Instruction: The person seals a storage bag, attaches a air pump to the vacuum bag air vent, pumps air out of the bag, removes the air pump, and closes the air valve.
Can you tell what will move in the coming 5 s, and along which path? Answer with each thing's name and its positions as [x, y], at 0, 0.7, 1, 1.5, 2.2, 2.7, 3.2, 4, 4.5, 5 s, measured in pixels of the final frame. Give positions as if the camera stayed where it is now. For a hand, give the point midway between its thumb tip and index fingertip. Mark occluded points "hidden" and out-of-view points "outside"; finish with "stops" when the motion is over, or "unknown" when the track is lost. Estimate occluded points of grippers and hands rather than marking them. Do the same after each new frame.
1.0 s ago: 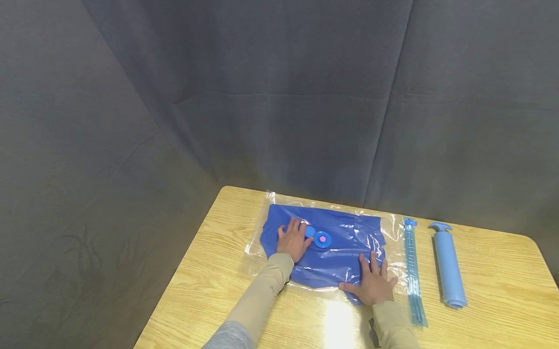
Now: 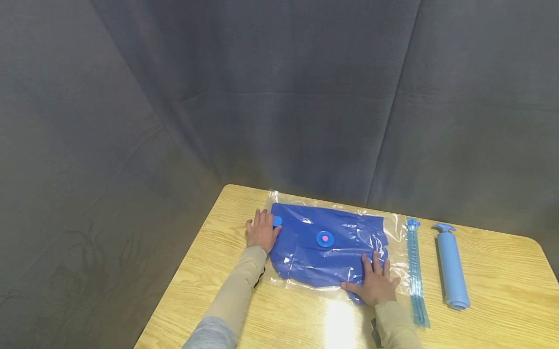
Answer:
small round blue valve cap: [277, 221] [246, 223] [241, 228] [241, 233] stops
left hand: [278, 219] [250, 220] [245, 225] [245, 229] [245, 229] [244, 230] [250, 221] [304, 243] [304, 243] unknown

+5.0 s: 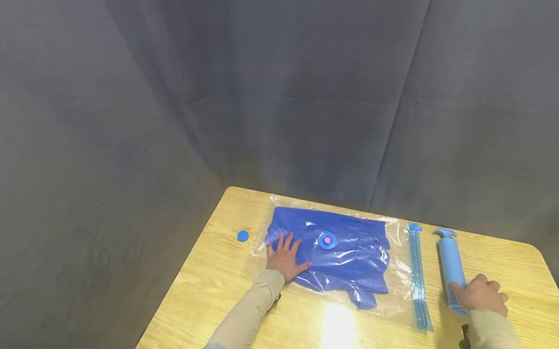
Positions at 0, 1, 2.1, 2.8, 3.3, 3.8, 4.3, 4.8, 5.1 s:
light blue hand air pump: [452, 271] [448, 269] [434, 244] [407, 239] [389, 231] [377, 227] [362, 226] [348, 225] [343, 225]
right hand: [456, 280] [445, 285] [429, 255] [400, 245] [384, 240] [370, 235] [354, 234] [341, 231] [336, 229]

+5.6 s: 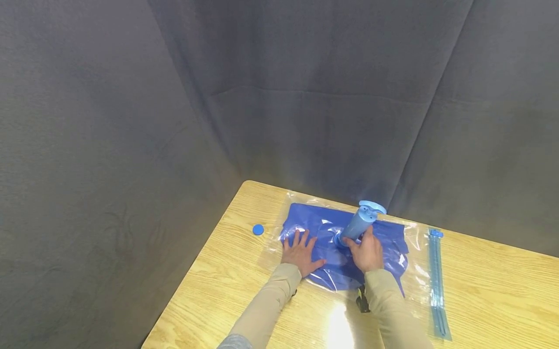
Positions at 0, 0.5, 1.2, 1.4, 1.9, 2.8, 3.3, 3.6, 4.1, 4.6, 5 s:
right hand: [350, 231] [349, 231] [346, 232] [344, 231] [344, 231] [346, 231] [350, 231] [349, 231] [355, 227] [353, 209] [348, 207]

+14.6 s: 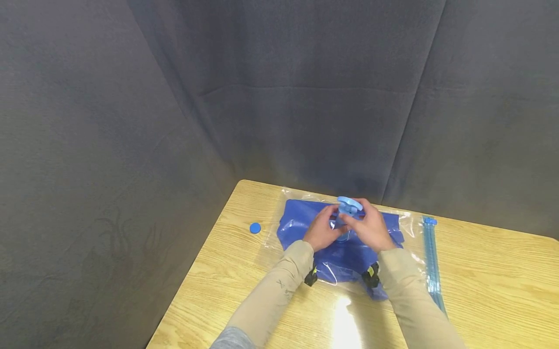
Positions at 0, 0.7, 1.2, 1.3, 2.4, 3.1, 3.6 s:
right hand: [343, 206] [343, 205] [343, 205] [343, 205] [346, 203] [346, 200] [353, 169]

